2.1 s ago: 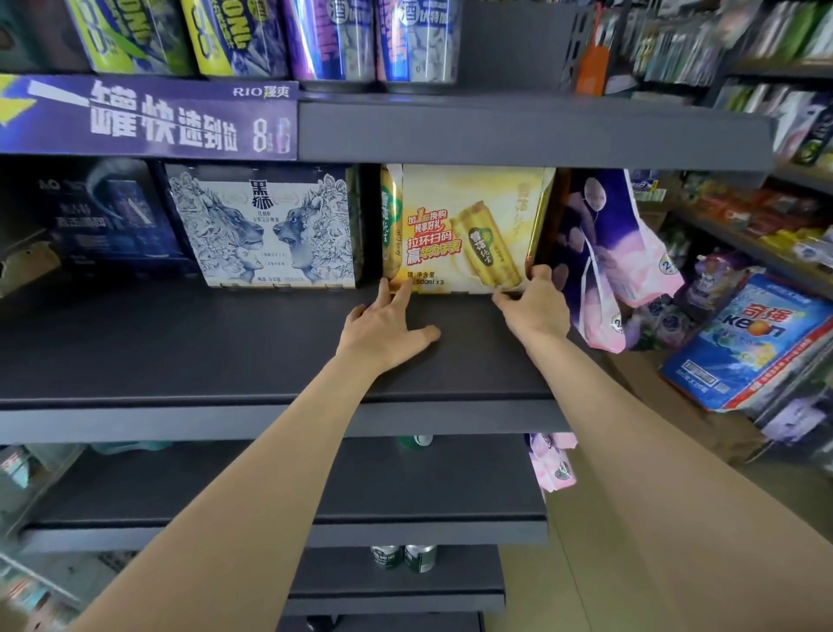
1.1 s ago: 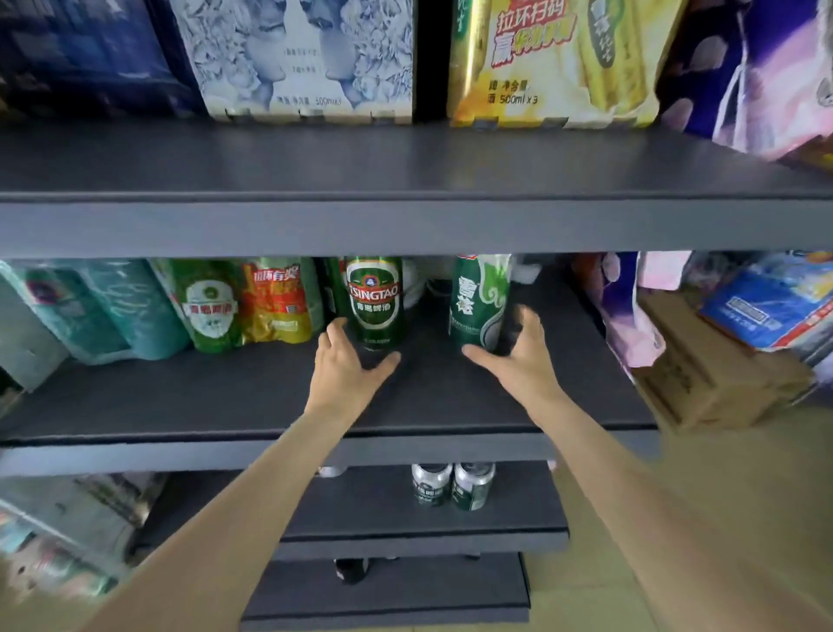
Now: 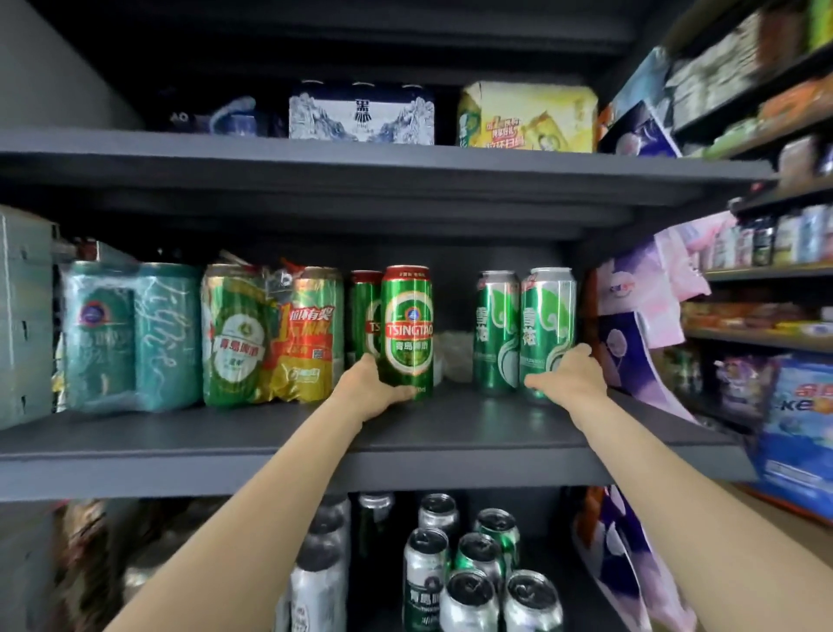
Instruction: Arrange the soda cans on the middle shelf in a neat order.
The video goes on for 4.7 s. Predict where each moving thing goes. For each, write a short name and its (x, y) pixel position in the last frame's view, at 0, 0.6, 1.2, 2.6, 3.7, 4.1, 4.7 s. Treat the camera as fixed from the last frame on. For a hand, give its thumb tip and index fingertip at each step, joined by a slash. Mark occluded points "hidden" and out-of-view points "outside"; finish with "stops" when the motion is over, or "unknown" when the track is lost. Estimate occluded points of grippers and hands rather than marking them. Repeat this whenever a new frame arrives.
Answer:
tall green Tsingtao can with red top: (407, 331) (412, 332) (424, 329) (424, 329) (440, 330) (432, 333) (427, 328)
tall green Tsingtao can with red top: (366, 319) (366, 319) (366, 319) (368, 319) (379, 330) stops
left hand: (417, 386)/(385, 356) (411, 382)/(379, 354) (427, 377)/(397, 359) (380, 351)/(361, 352) (398, 372)/(360, 355) (393, 375)/(356, 390) (392, 371)/(350, 379)
right hand: (525, 381)/(573, 354) (521, 378)/(571, 353) (500, 339)/(531, 318) (407, 362)/(449, 334) (416, 364)/(452, 337) (408, 383)/(444, 343) (402, 384)/(447, 338)

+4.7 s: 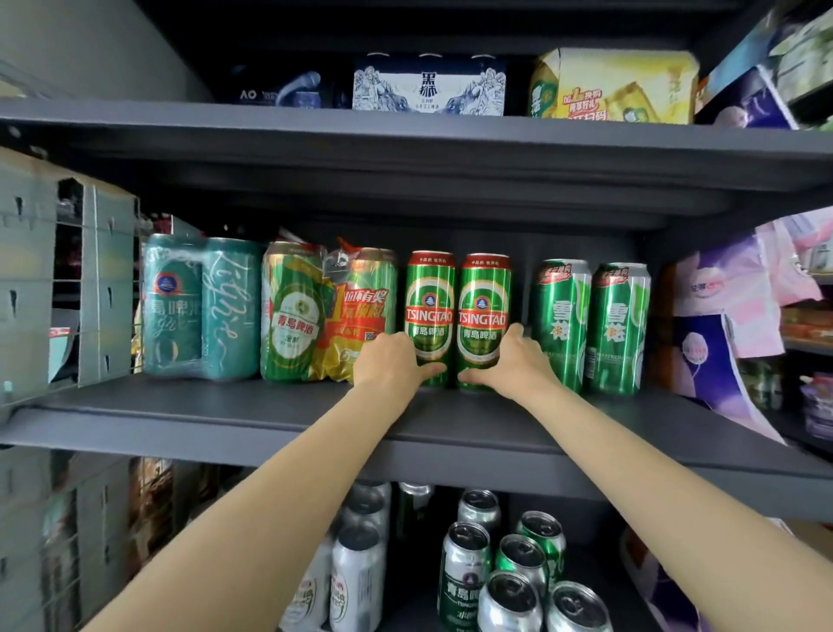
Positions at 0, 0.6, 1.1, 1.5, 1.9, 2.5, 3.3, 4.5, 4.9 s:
tall green Snow beer can: (561, 323) (561, 323) (539, 327) stops
tall green Snow beer can: (617, 327) (622, 327) (620, 329) (618, 331) (604, 331) (595, 331) stops
small silver and green beer can: (509, 607) (509, 607) (509, 607) (509, 607) (509, 607) (509, 607) outside (420, 607) (414, 600)
left hand: (444, 362)/(401, 367) (443, 347)/(411, 358) (428, 355)/(397, 367) (449, 356)/(417, 371) (432, 352)/(393, 377) (427, 367)/(395, 363) (380, 602)/(376, 542) (363, 606)/(355, 539) (393, 609)/(367, 538)
right hand: (454, 377)/(502, 332) (547, 355)/(600, 344) (513, 363)/(559, 350) (601, 343)/(667, 325) (572, 378)/(615, 371) (572, 377)/(612, 365) outside/(507, 570) (419, 618)/(412, 548) (475, 599)/(459, 524)

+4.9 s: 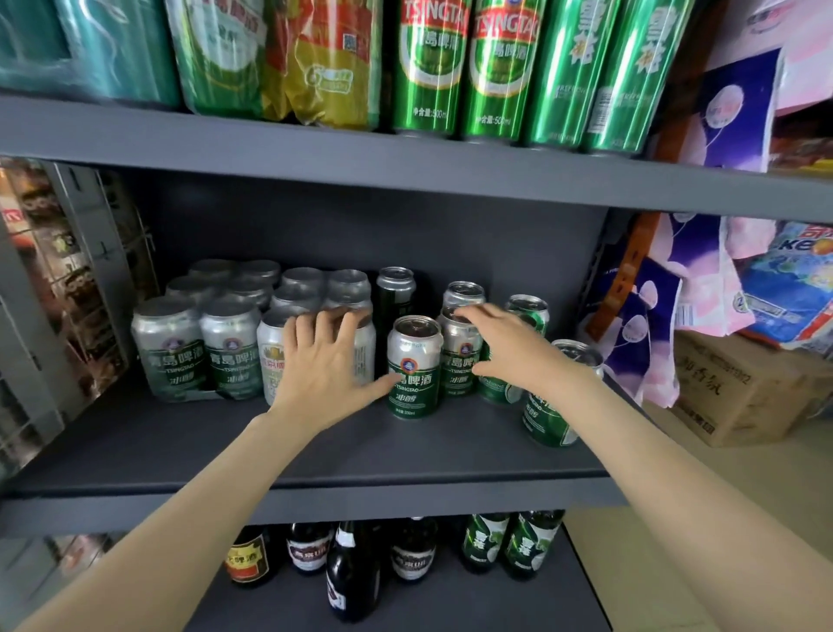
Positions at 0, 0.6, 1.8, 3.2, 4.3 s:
small silver and green beer can: (414, 367) (400, 338) (398, 300) stops
small silver and green beer can: (458, 353) (456, 351) (400, 354) stops
small silver and green beer can: (465, 296) (465, 296) (465, 296) (460, 323) (447, 303)
left hand: (395, 375)/(358, 320) (404, 327)/(396, 280) (367, 310)/(369, 288) (402, 347)/(385, 327) (406, 338)/(394, 297)
right hand: (471, 364)/(453, 304) (453, 347)/(447, 302) (417, 354)/(408, 300) (451, 332)/(443, 290) (535, 391)/(551, 328)

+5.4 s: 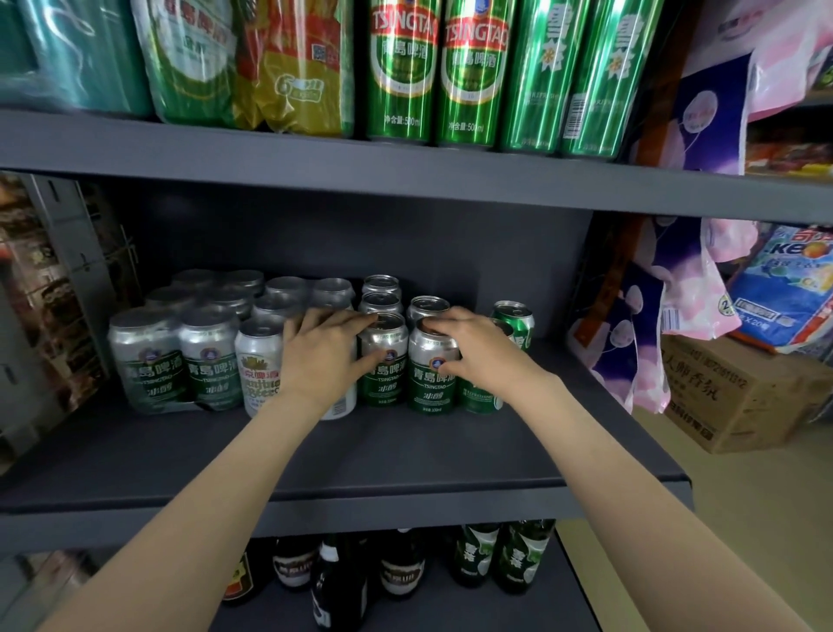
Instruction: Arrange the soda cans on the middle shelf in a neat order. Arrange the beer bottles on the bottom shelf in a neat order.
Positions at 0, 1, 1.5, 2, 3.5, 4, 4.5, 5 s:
small green Snow beer can: (512, 328) (513, 337) (513, 340) (538, 363) (521, 379) stops
green Snow beer bottle: (475, 554) (475, 554) (475, 554) (475, 554) (475, 554) (475, 554) (474, 520) (473, 517)
green Snow beer bottle: (522, 555) (522, 555) (522, 555) (522, 555) (522, 555) (522, 555) (522, 525) (510, 516)
left hand: (385, 344)/(371, 305) (381, 359)/(366, 330) (381, 367)/(366, 331) (365, 385)/(360, 329) (389, 434)/(393, 402) (486, 574)/(470, 532) (487, 557)/(452, 520) (519, 600)/(498, 567)
right hand: (434, 367)/(421, 313) (525, 319)/(503, 297) (524, 345)/(506, 312) (530, 368)/(576, 314) (525, 423)/(572, 383) (521, 564)/(549, 515) (503, 570)/(521, 522) (519, 523)/(533, 490)

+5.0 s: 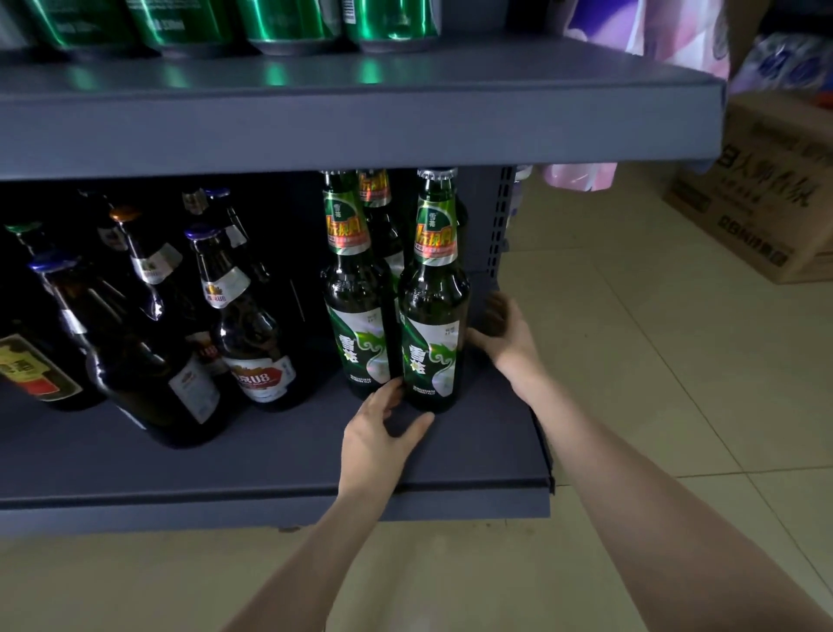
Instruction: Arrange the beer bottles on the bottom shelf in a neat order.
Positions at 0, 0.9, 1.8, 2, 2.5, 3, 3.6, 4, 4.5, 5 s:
green Snow beer bottle: (359, 306) (359, 306) (359, 306) (359, 306) (359, 306) (362, 300) (379, 290) (385, 293) (401, 316) (439, 337)
green Snow beer bottle: (432, 313) (432, 313) (432, 313) (432, 313) (443, 308) (474, 291) (466, 292) (442, 303) stops
left hand: (431, 414)/(409, 377) (424, 421)/(408, 377) (425, 420)/(408, 375) (425, 423)/(406, 375) (367, 421)/(368, 399) (390, 389)/(349, 343) (406, 383)/(360, 351) (352, 415)/(338, 365) (344, 396)/(330, 344) (398, 334)/(354, 296)
right hand: (455, 331)/(487, 295) (455, 331)/(475, 285) (454, 325)/(500, 290) (467, 363)/(475, 339) (423, 390)/(455, 339) (439, 385)/(478, 332) (441, 382)/(476, 343) (367, 415)/(416, 359) (367, 407)/(417, 366) (397, 434)/(443, 385)

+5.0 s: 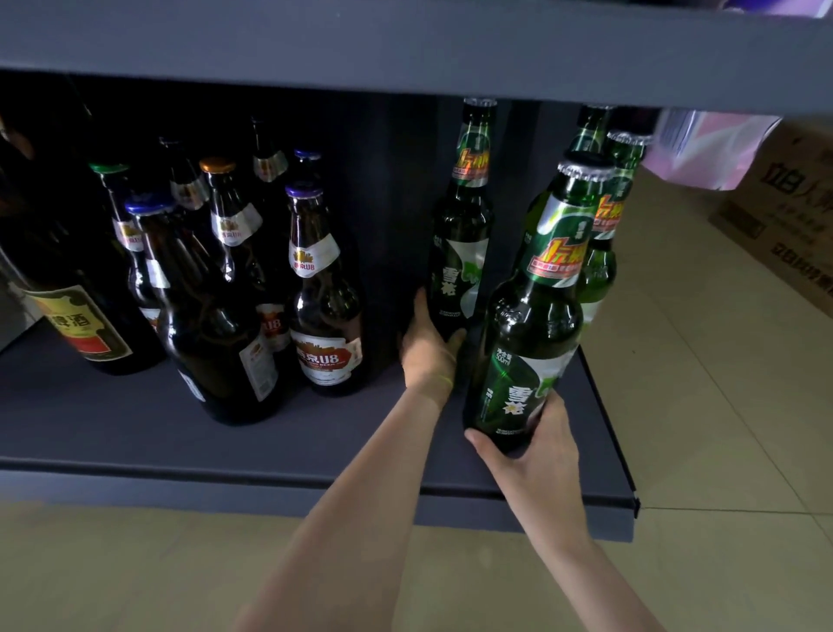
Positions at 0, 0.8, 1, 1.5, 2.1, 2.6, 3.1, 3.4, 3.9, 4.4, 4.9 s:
green Snow beer bottle: (531, 332) (524, 322) (496, 312) (467, 275) stops
green Snow beer bottle: (595, 267) (595, 267) (595, 267) (595, 267) (562, 288) (570, 286) (562, 283) stops
green Snow beer bottle: (461, 235) (455, 214) stops
brown Yanjing bottle with blue cap: (324, 304) (324, 304) (324, 304) (324, 304) (324, 304) (324, 304) (324, 304) (324, 304) (317, 309) (355, 321) (282, 325)
brown Yanjing bottle with blue cap: (211, 326) (211, 326) (211, 326) (211, 326) (211, 326) (211, 326) (211, 326) (211, 326) (206, 331) (246, 319) (145, 319)
left hand: (462, 327)/(417, 282) (438, 375)/(417, 310) (419, 401)/(407, 327) (398, 414)/(388, 336) (463, 380)/(414, 325) (466, 372)/(417, 321) (442, 381)/(413, 333) (380, 445)/(388, 413) (220, 408)/(189, 429) (268, 381)/(210, 361) (195, 384)/(134, 372)
right hand: (466, 433)/(516, 386) (461, 424)/(520, 378) (445, 409)/(507, 368) (429, 371)/(483, 345) (505, 376)/(557, 348) (508, 372)/(560, 346) (507, 375)/(556, 340) (458, 442)/(480, 396) (293, 372)/(353, 323) (325, 379)/(392, 334) (264, 398)/(320, 334)

